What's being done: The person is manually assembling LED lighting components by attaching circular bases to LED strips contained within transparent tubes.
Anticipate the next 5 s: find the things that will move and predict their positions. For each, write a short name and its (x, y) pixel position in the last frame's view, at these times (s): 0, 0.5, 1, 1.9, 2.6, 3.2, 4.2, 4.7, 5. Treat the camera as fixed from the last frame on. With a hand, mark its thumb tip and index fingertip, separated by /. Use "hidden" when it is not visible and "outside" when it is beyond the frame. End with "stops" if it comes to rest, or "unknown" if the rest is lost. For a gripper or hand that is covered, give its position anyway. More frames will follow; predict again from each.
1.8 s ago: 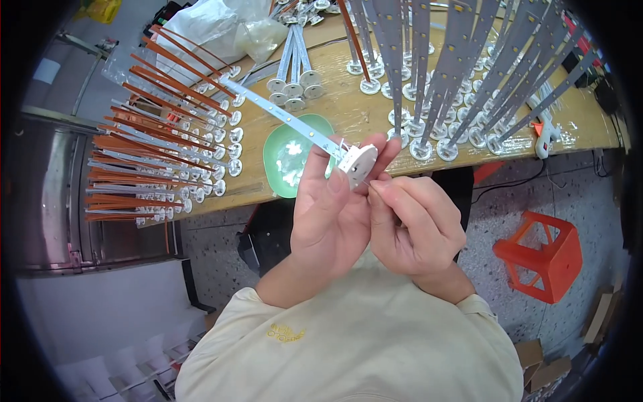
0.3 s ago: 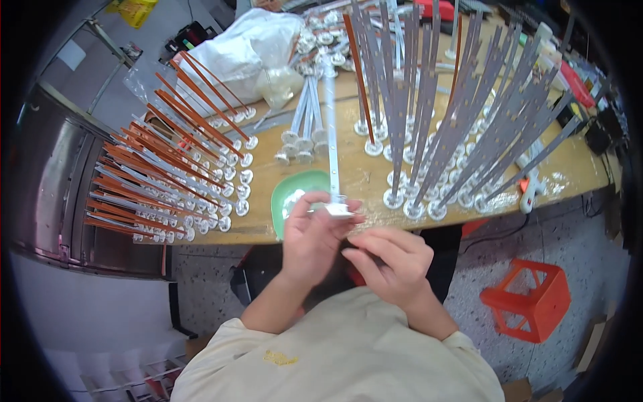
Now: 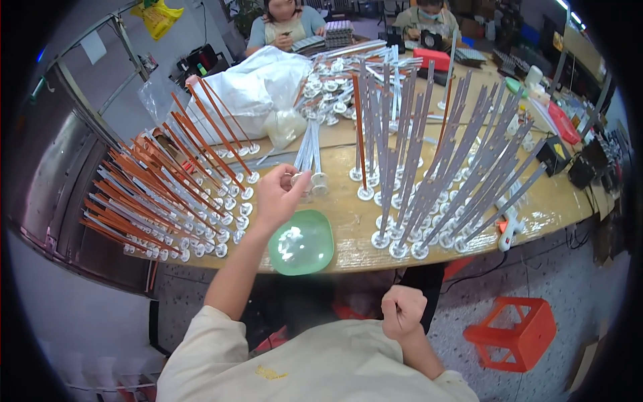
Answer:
LED strip with round white base: (303, 156) (311, 145) (302, 159) (302, 159) hidden hidden hidden hidden hidden
LED strip with round white base: hidden hidden hidden (313, 179) (315, 207) (329, 212) (275, 212) (296, 210) (304, 219)
left hand: (306, 172)/(302, 176) (333, 174)/(320, 164) (379, 200)/(382, 187) (333, 231)/(330, 224) (338, 294)/(343, 272) (320, 293)/(328, 274) (257, 270)/(265, 258) (267, 271)/(275, 258) (298, 287)/(302, 274)
right hand: (381, 297)/(387, 306) (397, 300)/(401, 309) (389, 299)/(393, 299) (337, 281)/(347, 263) (347, 287)/(344, 277) (333, 299)/(329, 283) (290, 269)/(291, 264) (296, 252)/(298, 250) (305, 247)/(305, 243)

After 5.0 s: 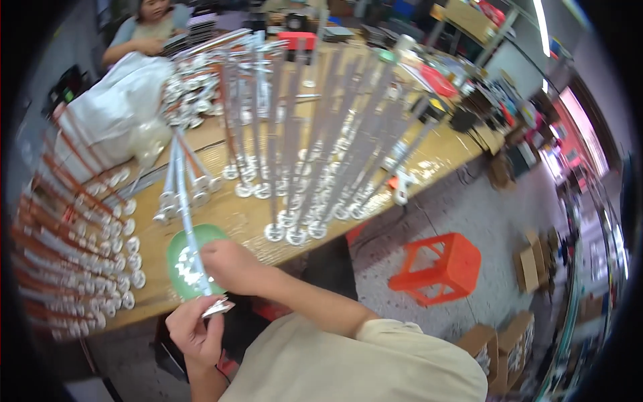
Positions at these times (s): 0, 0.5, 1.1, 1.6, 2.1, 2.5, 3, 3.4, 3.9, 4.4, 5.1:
LED strip with round white base: (192, 241) (201, 240) (212, 233) (203, 236) (186, 244) (204, 234) (187, 193) (181, 168) (185, 161) stops
LED strip with round white base: (272, 166) (272, 166) (272, 166) (272, 166) (272, 166) (272, 166) (272, 166) (272, 166) (272, 166) (267, 174) (193, 251)
thin metal pin tool: hidden hidden (251, 281) (262, 280) (266, 276) hidden hidden hidden hidden hidden hidden
left hand: (217, 313)/(214, 298) (237, 304)/(221, 287) (241, 295)/(211, 269) (234, 295)/(217, 255) (257, 280)/(246, 253) (268, 288)/(246, 256) (225, 247)/(220, 223) (191, 203)/(191, 190) (211, 207)/(203, 186) (270, 230)/(265, 224) (228, 276)/(237, 267)
right hand: (204, 267)/(202, 264) (234, 264)/(232, 249) (251, 290)/(253, 275) (266, 281)/(267, 273) (273, 272)/(275, 267) (267, 283)/(270, 268) (300, 276)/(305, 263) (321, 274)/(320, 270) (310, 268)/(311, 265) (306, 278)/(307, 273) (248, 290)/(246, 273)

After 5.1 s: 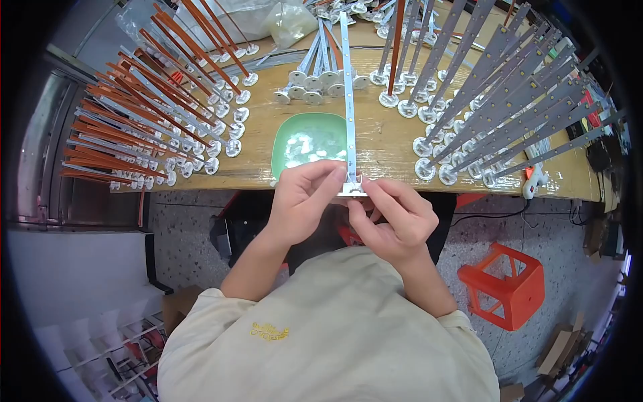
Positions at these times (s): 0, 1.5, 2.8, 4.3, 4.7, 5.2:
LED strip with round white base: (350, 106) (311, 108) (280, 129) (289, 100) (422, 112) (410, 118)
thin metal pin tool: hidden hidden hidden (390, 193) (437, 202) hidden
left hand: (342, 175)/(356, 171) (314, 194)/(326, 171) (293, 219)/(295, 192) (371, 190)/(374, 131) (419, 203)/(433, 146) (412, 215)/(422, 155)
right hand: (355, 199)/(366, 180) (345, 189)/(347, 176) (340, 155)/(336, 155) (383, 194)/(400, 193) (430, 200)/(451, 199) (417, 204)/(436, 205)

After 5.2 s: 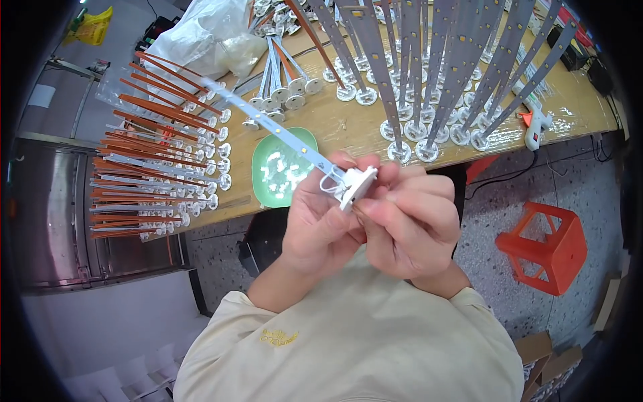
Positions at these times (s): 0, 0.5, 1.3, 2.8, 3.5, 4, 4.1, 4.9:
LED strip with round white base: (279, 132) (268, 144) (273, 155) (264, 58) (268, 70) hidden hidden hidden
LED strip with round white base: (315, 40) (315, 40) (315, 40) (315, 40) (318, 24) (244, 78) (253, 102) (244, 157)
left hand: (335, 220)/(341, 152) (294, 256)/(318, 179) (295, 280)/(322, 207) (256, 74)/(259, 88) (346, 76)/(338, 77) (292, 112)/(304, 121) (298, 141)/(311, 153) (270, 198)/(290, 167)
right hand: (359, 202)/(365, 201) (326, 223)/(339, 227) (312, 242)/(331, 249) (426, 209)/(423, 210) (413, 215)/(412, 217) (367, 206)/(372, 188) (333, 212)/(329, 194) (297, 242)/(294, 229)

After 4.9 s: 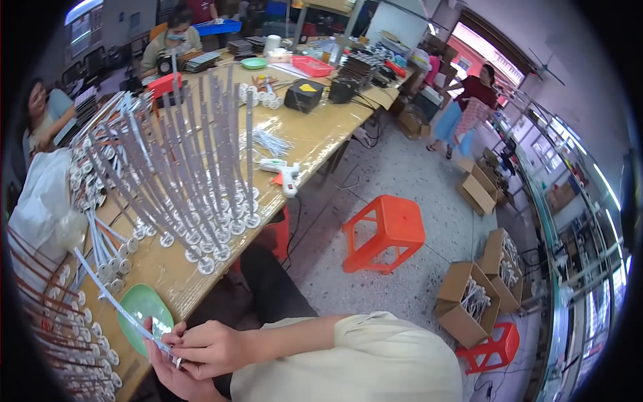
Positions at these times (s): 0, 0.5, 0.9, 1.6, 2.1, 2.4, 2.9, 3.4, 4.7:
LED strip with round white base: (119, 307) (113, 304) (107, 302) (81, 335) (76, 337) (72, 338) (90, 339) (84, 338) (87, 333)
left hand: (149, 343)/(147, 315) (145, 339)/(140, 317) (144, 340)/(136, 325) (159, 370)/(147, 359) (146, 352)/(129, 346) (142, 350)/(121, 349) (153, 333)/(142, 340) (146, 340)/(127, 341) (157, 343)/(131, 336)
right hand: (186, 361)/(176, 350) (185, 360)/(174, 350) (182, 362)/(175, 354) (146, 324)/(145, 321) (144, 331)/(144, 327) (148, 328)/(148, 324) (170, 340)/(176, 334) (164, 343)/(159, 341) (174, 345)/(172, 339)

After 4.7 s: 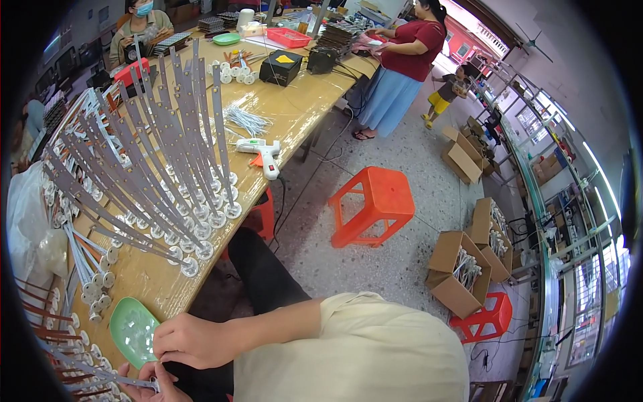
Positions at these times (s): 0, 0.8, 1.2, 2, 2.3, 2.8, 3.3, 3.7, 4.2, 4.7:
LED strip with round white base: (85, 368) (80, 330) (81, 296) (83, 296) (79, 299) (76, 303) (77, 293) (57, 305) (58, 247) (74, 262)
left hand: (153, 360)/(126, 357) (169, 351)/(138, 350) (107, 313)/(111, 303) (110, 285)/(107, 279) (109, 286)/(105, 280) (126, 303)/(110, 292) (124, 329)/(115, 306) (77, 327)/(84, 320) (71, 267)/(71, 270) (78, 280)/(79, 285)
right hand: (169, 362)/(165, 357) (175, 347)/(166, 343) (155, 315)/(153, 314) (153, 308)/(148, 305) (152, 308)/(149, 308) (157, 328)/(150, 323) (162, 358)/(159, 350) (177, 321)/(181, 316) (173, 298)/(185, 296) (171, 300)/(187, 296)

